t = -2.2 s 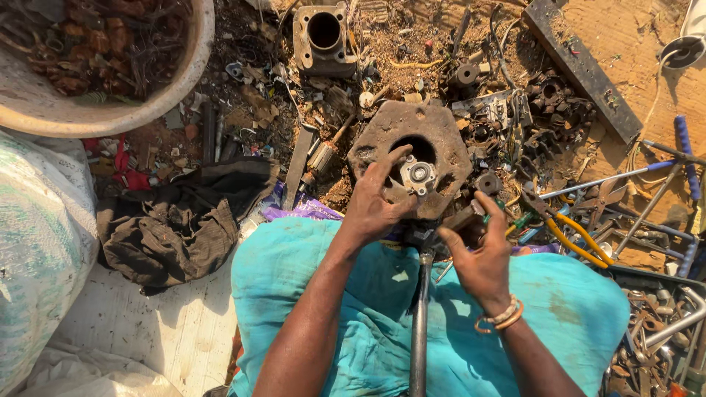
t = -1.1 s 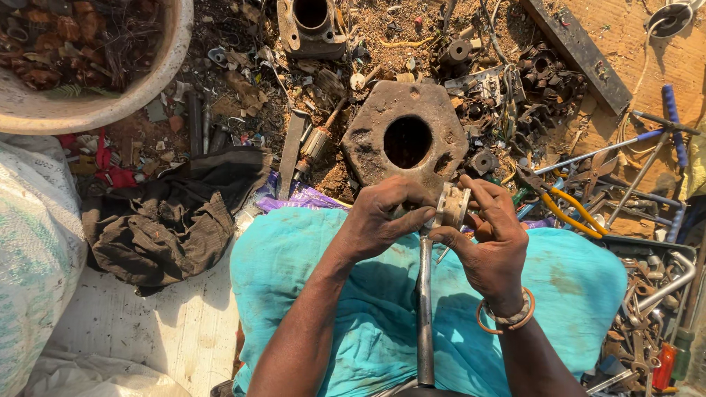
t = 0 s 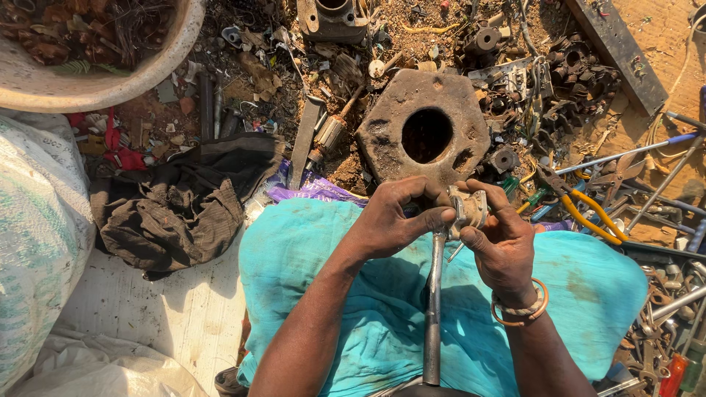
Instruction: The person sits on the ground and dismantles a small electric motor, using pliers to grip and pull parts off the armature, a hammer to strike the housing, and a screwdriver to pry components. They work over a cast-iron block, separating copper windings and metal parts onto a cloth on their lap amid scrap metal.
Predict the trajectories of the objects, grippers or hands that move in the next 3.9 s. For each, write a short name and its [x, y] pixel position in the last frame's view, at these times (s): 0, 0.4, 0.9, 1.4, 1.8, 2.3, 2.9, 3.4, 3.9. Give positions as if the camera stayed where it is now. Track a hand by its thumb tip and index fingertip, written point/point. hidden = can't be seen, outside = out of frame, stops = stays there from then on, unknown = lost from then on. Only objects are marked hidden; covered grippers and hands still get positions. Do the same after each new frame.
small flanged metal housing: [468, 211] [464, 206] [473, 210] [484, 211] [482, 213] [479, 213] [477, 218] [475, 209] [474, 200]
left hand: [451, 218]/[444, 208] [454, 209]/[440, 204] [462, 219]/[452, 209] [467, 225]/[463, 213] [459, 220]/[463, 215] [451, 208]/[455, 209] [451, 218]/[453, 213] [458, 229]/[457, 204] [458, 218]/[456, 167]
right hand: [463, 234]/[470, 184] [457, 217]/[468, 194] [466, 233]/[480, 199] [459, 241]/[484, 211] [447, 245]/[490, 190] [482, 241]/[498, 209] [483, 238]/[491, 223] [464, 240]/[488, 215] [461, 226]/[505, 184]

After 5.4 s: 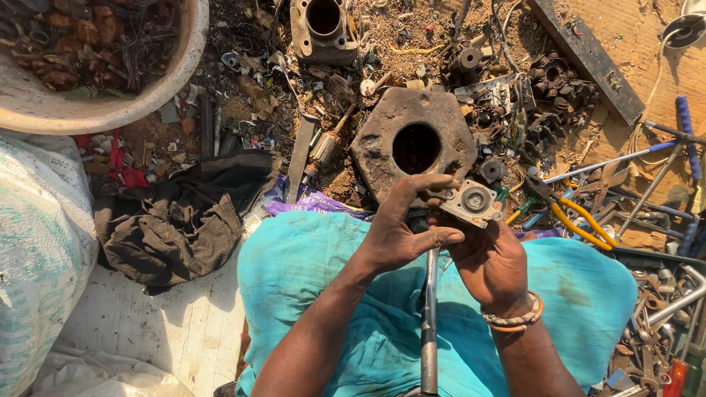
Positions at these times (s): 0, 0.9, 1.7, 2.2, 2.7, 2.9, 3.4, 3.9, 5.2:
small flanged metal housing: [472, 202] [451, 270] [434, 253] hidden hidden hidden hidden hidden hidden
small electrical component with cables: [523, 97] [523, 97] [523, 97] [523, 97] [523, 97] [523, 97] [523, 97] [523, 97] [537, 107]
left hand: [460, 243]/[447, 183] [443, 307]/[460, 242] [437, 292]/[445, 224] unknown
right hand: [493, 212]/[461, 193] [495, 282]/[444, 269] [489, 272]/[445, 257] [490, 276]/[464, 267] [507, 327]/[487, 309] [536, 345]/[517, 325] [572, 328]/[540, 313] [564, 338]/[542, 321] [665, 178]/[639, 176]

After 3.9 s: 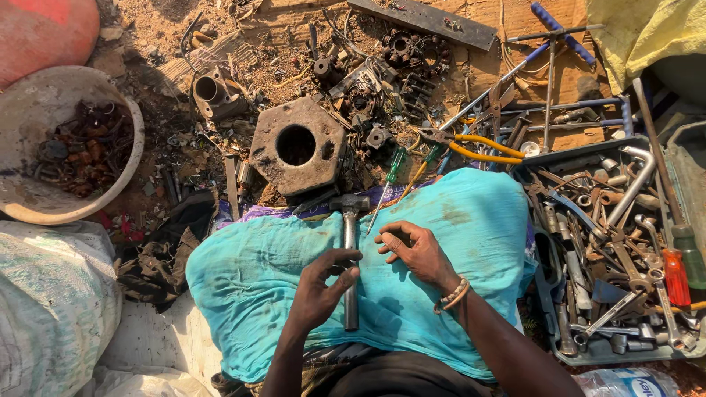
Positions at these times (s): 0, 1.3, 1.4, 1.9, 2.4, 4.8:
small electrical component with cables: [381, 75] [392, 69] [384, 45] [385, 112] [395, 147] outside
left hand: [355, 273]/[355, 258] [395, 16]/[384, 15] outside [361, 102]/[368, 93] [351, 123]/[351, 103] outside
right hand: [384, 236]/[379, 232] [416, 84]/[408, 91] [418, 85]/[411, 93] [418, 111]/[392, 108] [401, 134]/[384, 146] [334, 227]/[326, 228]

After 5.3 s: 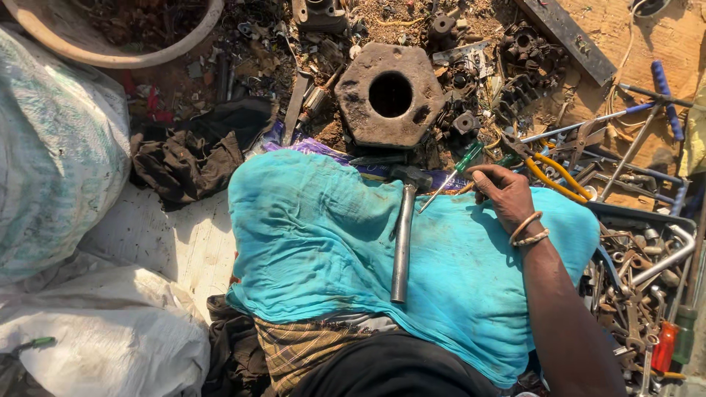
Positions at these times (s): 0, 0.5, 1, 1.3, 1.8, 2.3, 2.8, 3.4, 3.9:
motor armature with shaft: [316, 98] [316, 98] [316, 98] [317, 96] [323, 103] [287, 112] [377, 91] [385, 100] [398, 104]
left hand: [84, 321]/[84, 330] [277, 213]/[273, 215] [329, 79]/[315, 58] [323, 83]/[311, 65] [326, 66]/[316, 67] [306, 86]/[287, 89] [390, 78]/[385, 43] [398, 90]/[394, 54] [410, 86]/[404, 64]
right hand: [473, 173]/[469, 170] [484, 155]/[473, 156] [490, 137]/[479, 137] [486, 132]/[474, 134] [484, 136]/[473, 137] [484, 140]/[473, 141] [482, 135]/[471, 136] [480, 136]/[470, 137] [476, 137]/[467, 138]

